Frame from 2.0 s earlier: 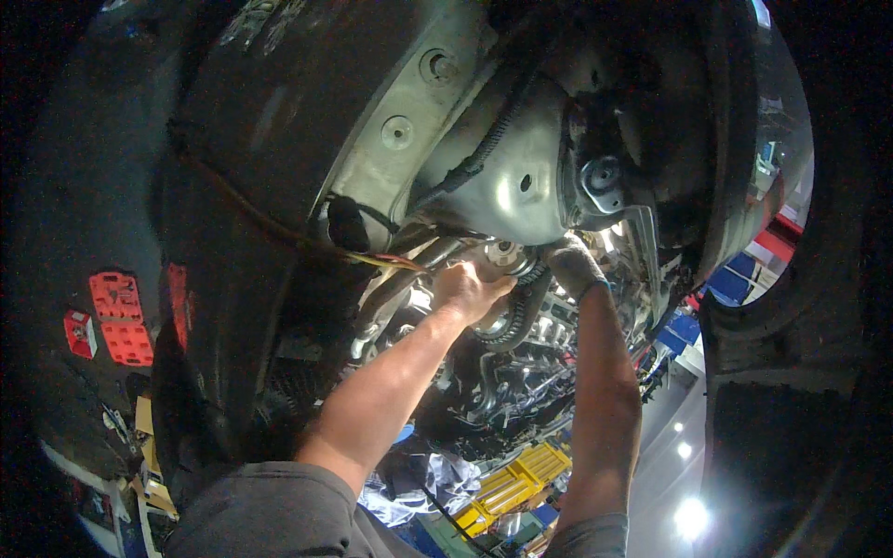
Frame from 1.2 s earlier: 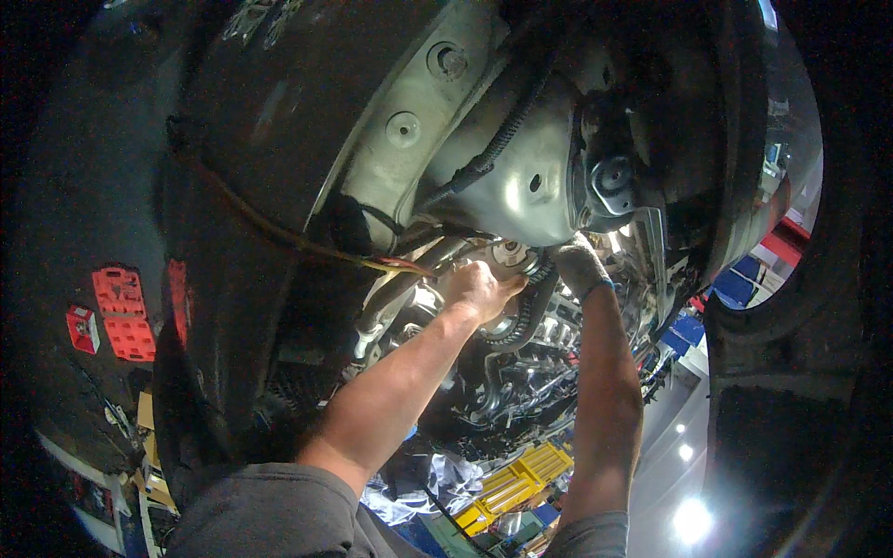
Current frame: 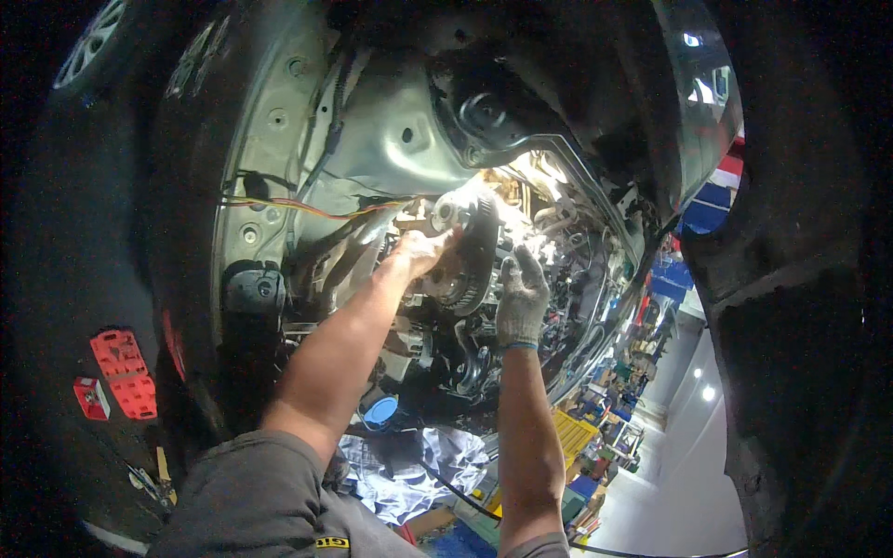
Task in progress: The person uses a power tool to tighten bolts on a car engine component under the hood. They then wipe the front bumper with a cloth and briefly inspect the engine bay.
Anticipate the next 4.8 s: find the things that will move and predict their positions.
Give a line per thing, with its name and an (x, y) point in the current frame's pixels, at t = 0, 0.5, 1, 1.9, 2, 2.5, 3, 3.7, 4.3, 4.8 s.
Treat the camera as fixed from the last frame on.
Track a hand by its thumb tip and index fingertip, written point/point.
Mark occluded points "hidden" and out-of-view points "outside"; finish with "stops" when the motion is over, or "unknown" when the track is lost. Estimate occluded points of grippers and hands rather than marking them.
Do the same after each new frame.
left hand: (455, 237)/(442, 218) (418, 228)/(415, 224) (459, 248)/(439, 208) (461, 250)/(452, 220) (467, 250)/(458, 217) (469, 245)/(459, 217) (464, 244)/(456, 220) (467, 248)/(456, 225) stops
right hand: (505, 261)/(518, 246) (505, 293)/(515, 281) (446, 317)/(476, 291) (452, 296)/(467, 250) (455, 294)/(466, 251) (448, 299)/(471, 251) (450, 301)/(473, 251) (453, 299)/(472, 255) (453, 295)/(475, 263) (455, 296)/(474, 262)

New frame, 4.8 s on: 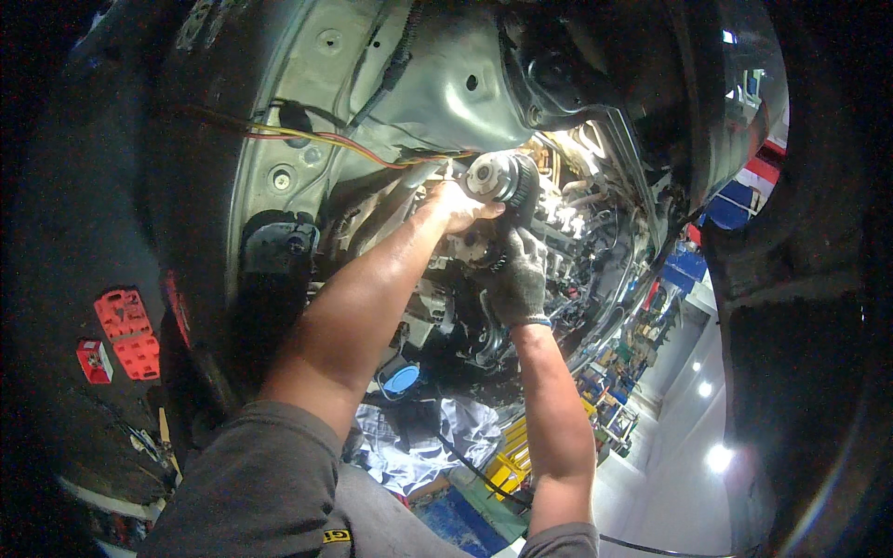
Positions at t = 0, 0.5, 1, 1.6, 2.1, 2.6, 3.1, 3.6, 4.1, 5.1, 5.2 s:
black toothed timing belt: (518, 212) (518, 213) (514, 220) (519, 217) (519, 223) (517, 222) (515, 222) (513, 220) (520, 216) (511, 256) (510, 256)
left hand: (502, 215)/(487, 189) (497, 209)/(481, 183) (449, 204)/(438, 206) (460, 237)/(466, 232) (463, 235)/(468, 235) (470, 232)/(473, 231) (468, 229)/(473, 233) (490, 225)/(481, 224) (508, 219)/(492, 204) (481, 200)/(479, 207) (483, 200)/(480, 206)
right hand: (483, 262)/(506, 229) (481, 261)/(508, 230) (475, 263)/(510, 225) (490, 261)/(510, 221) (487, 272)/(516, 215) (491, 273)/(517, 217) (485, 267)/(513, 214) (492, 260)/(510, 231) (501, 265)/(507, 242) (497, 209)/(508, 213) (491, 210)/(505, 208)

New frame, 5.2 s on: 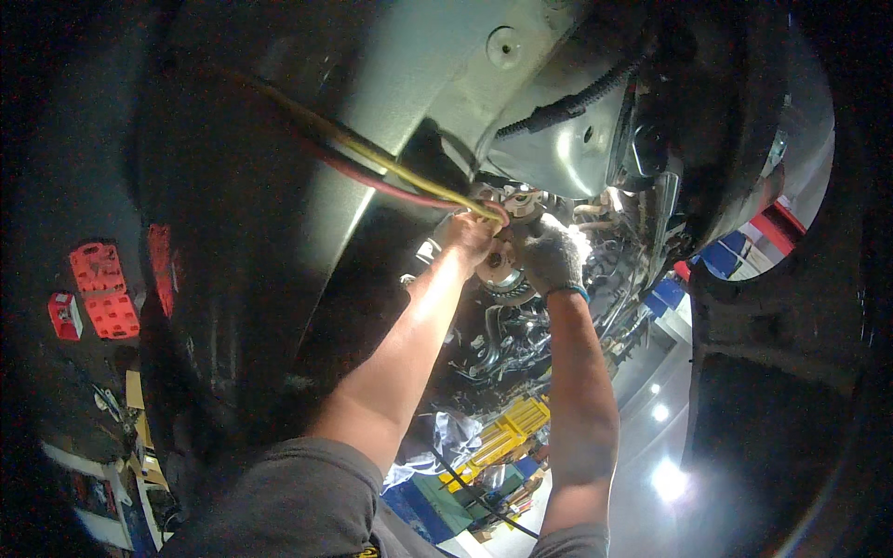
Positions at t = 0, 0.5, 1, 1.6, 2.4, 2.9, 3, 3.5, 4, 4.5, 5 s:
black toothed timing belt: (525, 279) (533, 260) (542, 236) (528, 241) stops
left hand: (504, 213)/(498, 217) (505, 213)/(495, 219) (473, 217)/(479, 212) (470, 217)/(471, 213) (462, 216)/(456, 211) (450, 200)/(443, 213) (464, 211)/(453, 216) (400, 362)/(399, 338) (255, 426)/(253, 400) (56, 283)/(58, 253) (68, 286)/(68, 260)
right hand: (514, 228)/(527, 228) (533, 220)/(545, 230) (429, 238)/(435, 237) (443, 243)/(448, 244) (436, 222)/(442, 225) (436, 314)/(432, 318) (431, 374)/(426, 371) (355, 476)/(353, 471) (332, 482)/(332, 470) (328, 402)/(339, 398) (319, 405)/(319, 409)

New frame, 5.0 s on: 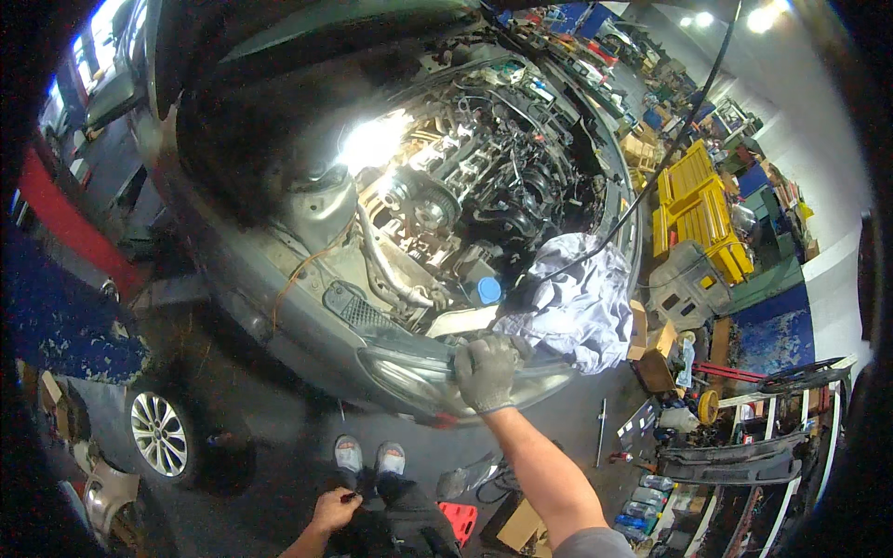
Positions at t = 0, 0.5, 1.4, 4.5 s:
left hand: (360, 497)/(352, 494) (350, 522)/(346, 516) outside (331, 484)/(330, 477)
right hand: (461, 351)/(469, 353) (472, 346)/(481, 351) (481, 342)/(491, 348) unknown

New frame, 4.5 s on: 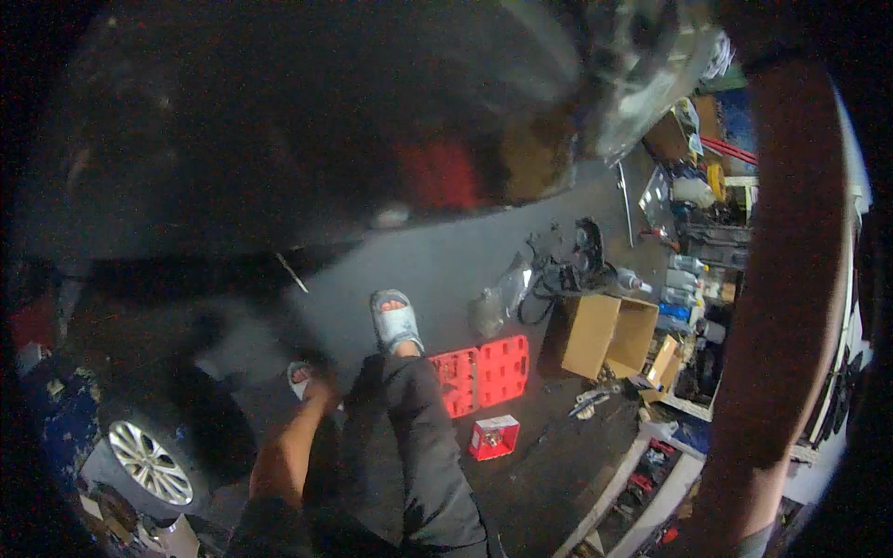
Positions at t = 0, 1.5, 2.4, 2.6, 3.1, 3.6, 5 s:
left hand: (338, 391)/(332, 381) (345, 521)/(305, 472) (101, 486)/(95, 444) (95, 479)/(94, 442) (59, 441)/(72, 423) (69, 428)/(71, 401) (54, 413)/(49, 366)

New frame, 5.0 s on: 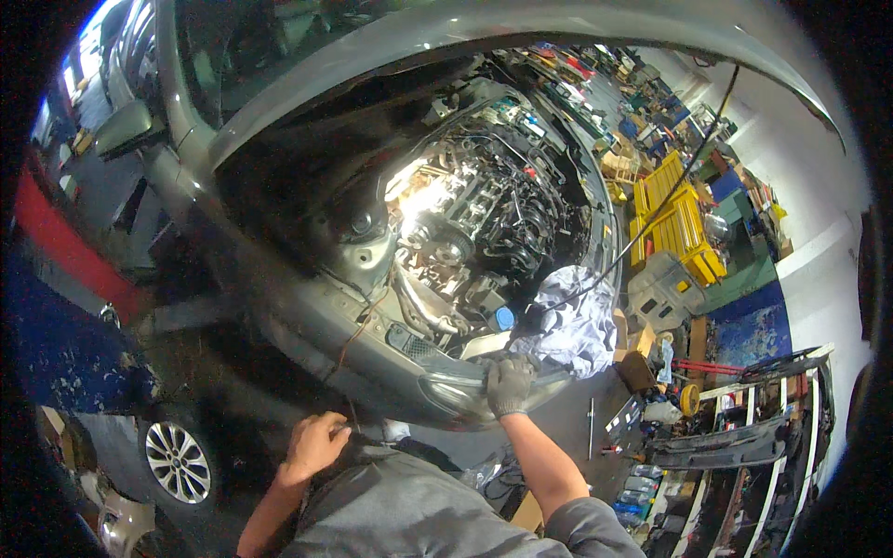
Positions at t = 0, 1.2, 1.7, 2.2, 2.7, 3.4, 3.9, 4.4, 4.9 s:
left hand: (348, 432)/(342, 421) (361, 413)/(356, 402) (327, 309)/(323, 297) (323, 244)/(318, 240) (314, 253)/(306, 247) (304, 270)/(293, 263) (360, 259)/(353, 255) (405, 263)/(409, 270) (402, 270)/(402, 271)
right hand: (493, 365)/(499, 369) (481, 365)/(486, 369) (479, 364)/(482, 370) (482, 367)/(485, 372) (476, 375)/(482, 380) (480, 374)/(485, 378) (502, 371)/(506, 371) (512, 373)/(517, 372) (513, 376)/(520, 375)

